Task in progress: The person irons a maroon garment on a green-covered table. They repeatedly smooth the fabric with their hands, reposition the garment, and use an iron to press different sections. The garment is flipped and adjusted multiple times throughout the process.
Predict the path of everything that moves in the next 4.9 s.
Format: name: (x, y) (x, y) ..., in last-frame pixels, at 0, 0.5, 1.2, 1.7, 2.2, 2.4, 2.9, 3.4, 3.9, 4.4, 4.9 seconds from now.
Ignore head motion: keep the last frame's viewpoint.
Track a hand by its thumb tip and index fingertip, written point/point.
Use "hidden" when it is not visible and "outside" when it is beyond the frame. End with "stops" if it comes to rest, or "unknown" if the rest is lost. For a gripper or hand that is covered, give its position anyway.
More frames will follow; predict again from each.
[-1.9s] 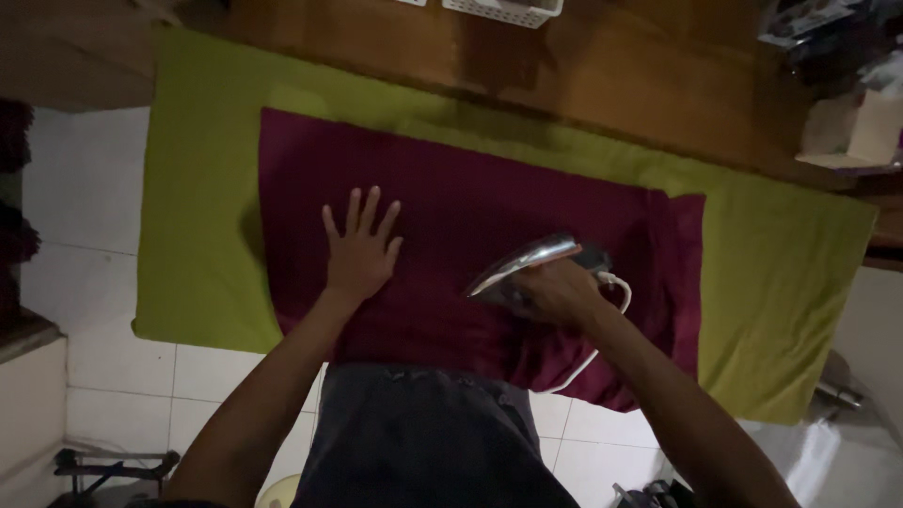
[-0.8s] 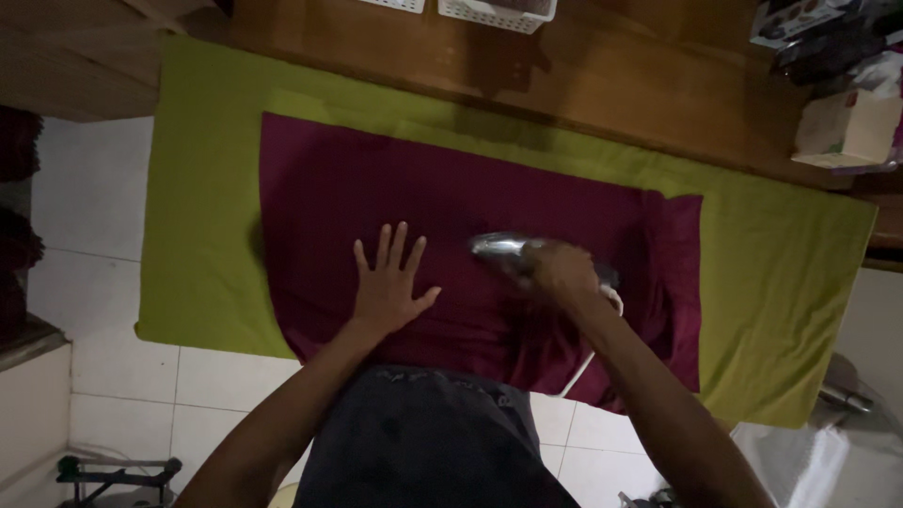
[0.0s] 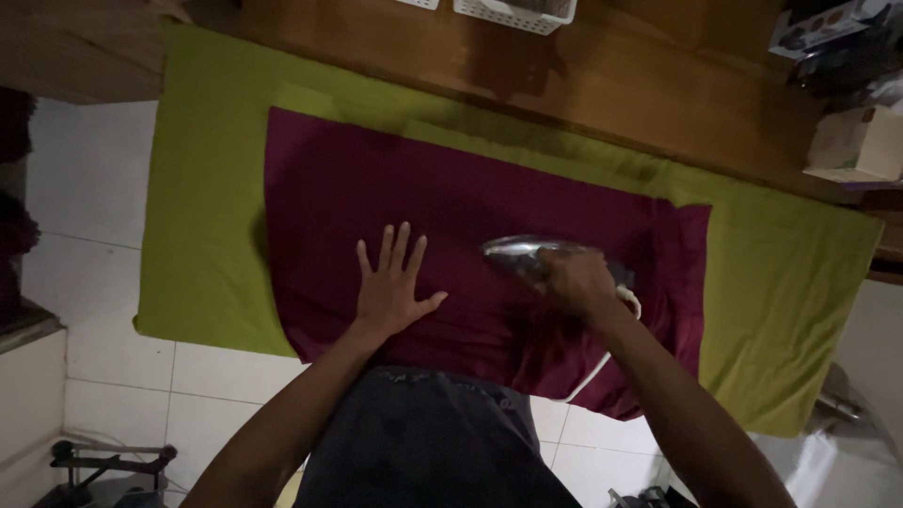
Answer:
clothes iron: (553, 267) (561, 239) (614, 212) (679, 226) (576, 291) (496, 222) (482, 171) (489, 200) (507, 200) (542, 200) (571, 211)
left hand: (443, 297)/(421, 236) (444, 296)/(422, 236) (495, 340)/(512, 305) (486, 350)/(504, 327) (429, 234)/(458, 214) (397, 195)/(426, 159) (406, 181)/(427, 147) (420, 165)/(439, 138) (415, 159)/(431, 133) (416, 162)/(429, 129) (377, 165)/(373, 124)
right hand: (523, 267)/(542, 254) (551, 226)/(578, 229) (613, 186)/(642, 201) (711, 213)/(707, 218) (622, 254)/(603, 267) (531, 181)/(514, 196) (499, 127)/(510, 165) (523, 169)/(520, 207) (552, 173)/(545, 202) (582, 166)/(582, 200) (635, 184)/(610, 202)

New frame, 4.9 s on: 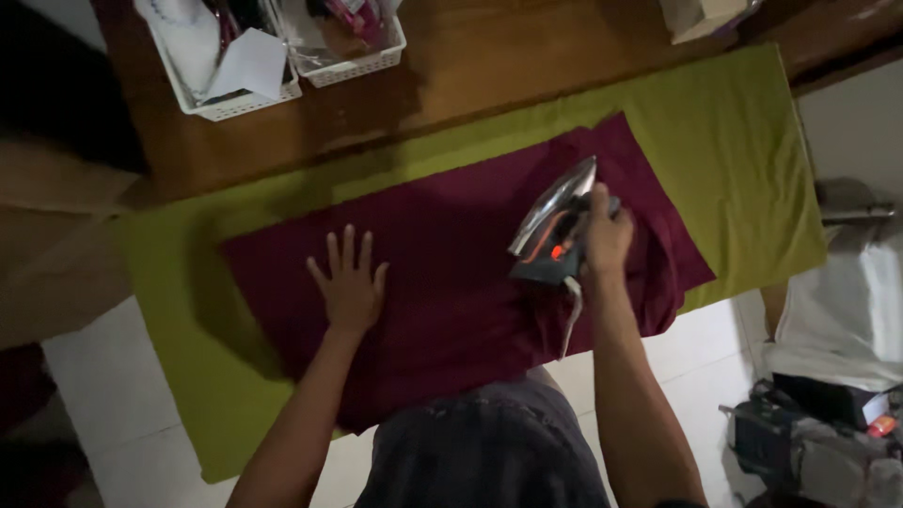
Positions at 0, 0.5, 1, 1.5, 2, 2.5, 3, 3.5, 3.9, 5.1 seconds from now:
clothes iron: (560, 229) (759, 288) (741, 285) (727, 273) (701, 245) (715, 271) (667, 207) (668, 235) (658, 215) (673, 250)
left hand: (382, 265)/(364, 234) (461, 282)/(436, 251) (660, 274)/(671, 245) (670, 266)/(645, 211) (671, 280)/(641, 210) (675, 288)/(634, 207) (659, 284)/(623, 208) (648, 288)/(614, 210) (645, 288)/(611, 210) (638, 291)/(604, 213)
right hand: (601, 183)/(589, 206) (804, 250)/(780, 255) (731, 269)/(735, 257) (720, 248)/(734, 246) (693, 229)/(712, 233) (719, 266)/(706, 253) (651, 184)/(674, 199) (659, 229)/(663, 225) (644, 193)/(665, 205) (658, 233)/(680, 244)

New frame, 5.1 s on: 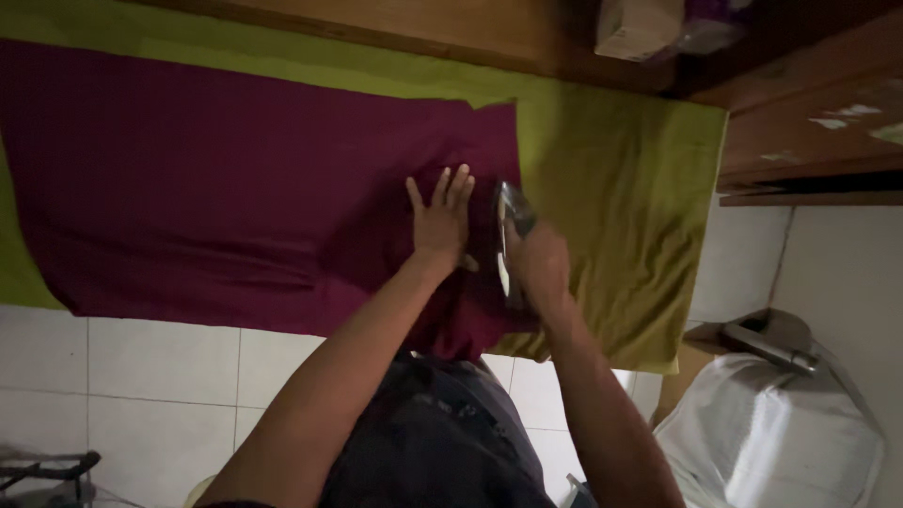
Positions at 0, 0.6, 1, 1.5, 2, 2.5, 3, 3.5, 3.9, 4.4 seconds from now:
clothes iron: (516, 243) (510, 193) (530, 297) (516, 231) (510, 180) (527, 304) (518, 228) (508, 155) (513, 195) (514, 201)
right hand: (506, 219)/(527, 241) (501, 164)/(523, 189) (518, 280)/(544, 282) (506, 208)/(528, 227) (501, 153)/(523, 177) (517, 285)/(545, 287) (508, 209)/(528, 221) (497, 124)/(515, 150) (509, 184)/(545, 164) (513, 212)/(542, 171)

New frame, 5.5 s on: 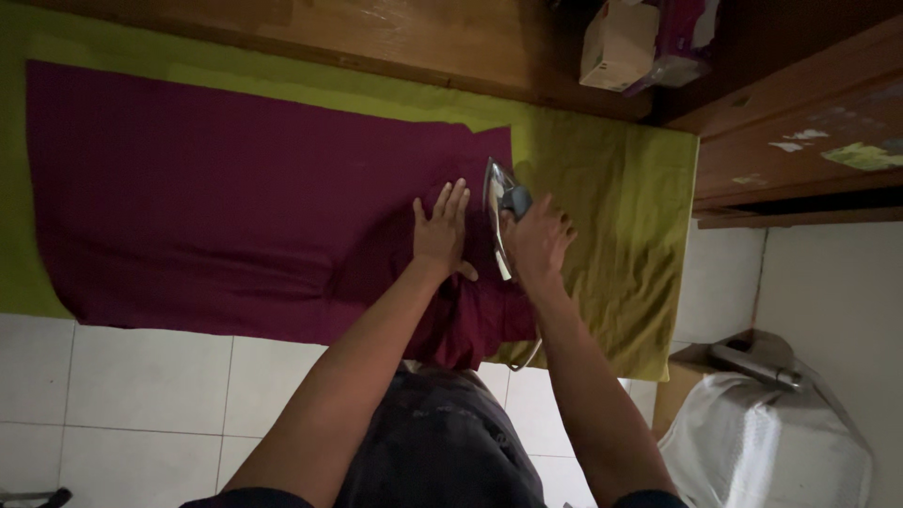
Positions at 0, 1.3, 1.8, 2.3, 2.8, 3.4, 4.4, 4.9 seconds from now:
clothes iron: (506, 219) (503, 222) (505, 283) (495, 175) (505, 272) (499, 224) (507, 300) (568, 321)
left hand: (471, 286)/(465, 192) (469, 283)/(462, 189) (465, 280)/(459, 187) (467, 281)/(457, 188) (463, 281)/(456, 187) (463, 281)/(455, 187) (457, 266)/(459, 183) (475, 266)/(487, 207)
right hand: (505, 216)/(548, 203) (503, 207)/(525, 198) (501, 271)/(532, 257) (492, 151)/(520, 139) (500, 260)/(532, 245) (493, 210)/(524, 201) (504, 295)/(534, 284) (572, 307)/(592, 301)

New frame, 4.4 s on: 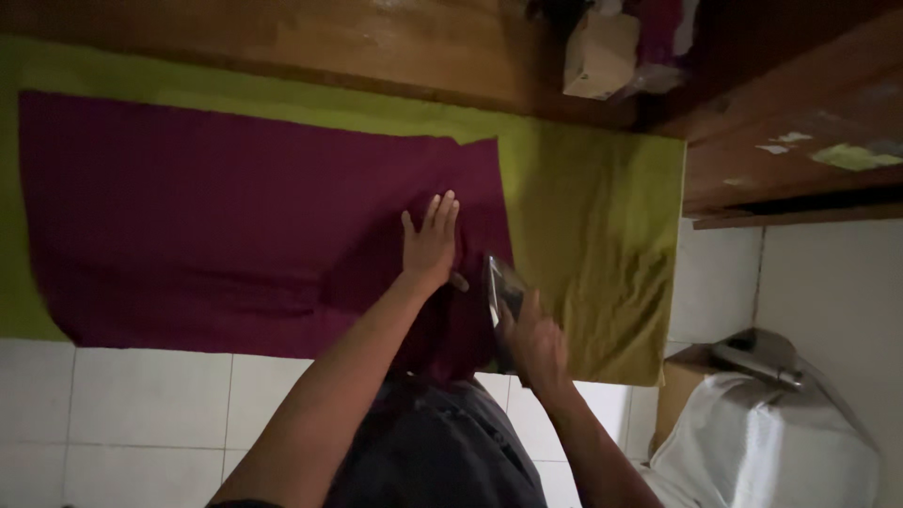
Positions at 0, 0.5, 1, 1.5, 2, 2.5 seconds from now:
clothes iron: (506, 310) (579, 336) (684, 247) (677, 269) (666, 285) (650, 268)
maroon garment: (265, 237) (265, 237) (265, 237) (265, 237) (265, 237) (291, 226)
left hand: (456, 279)/(454, 198) (473, 278)/(482, 221) (512, 338)/(514, 287) (510, 381)/(522, 337) (509, 387)/(518, 370) (428, 257)/(396, 233)
right hand: (503, 305)/(532, 293) (570, 314)/(591, 308) (674, 254)/(686, 251) (658, 274)/(665, 276) (640, 287)/(641, 283) (521, 323)/(532, 322)

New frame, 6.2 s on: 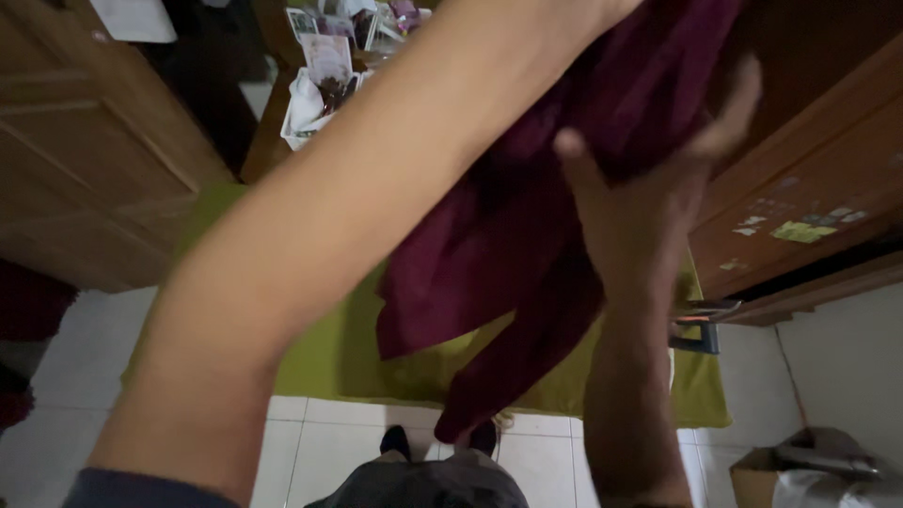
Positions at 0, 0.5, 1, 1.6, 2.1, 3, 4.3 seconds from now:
maroon garment: hidden (553, 183) (512, 158) (460, 338) (472, 322) (451, 334) (405, 339)
right hand: (672, 136)/(713, 90) (721, 86)/(730, 62) (669, 309)/(652, 290) (488, 507)/(470, 489) (582, 435)/(602, 445) (564, 397)/(575, 390) (420, 251)/(421, 249)

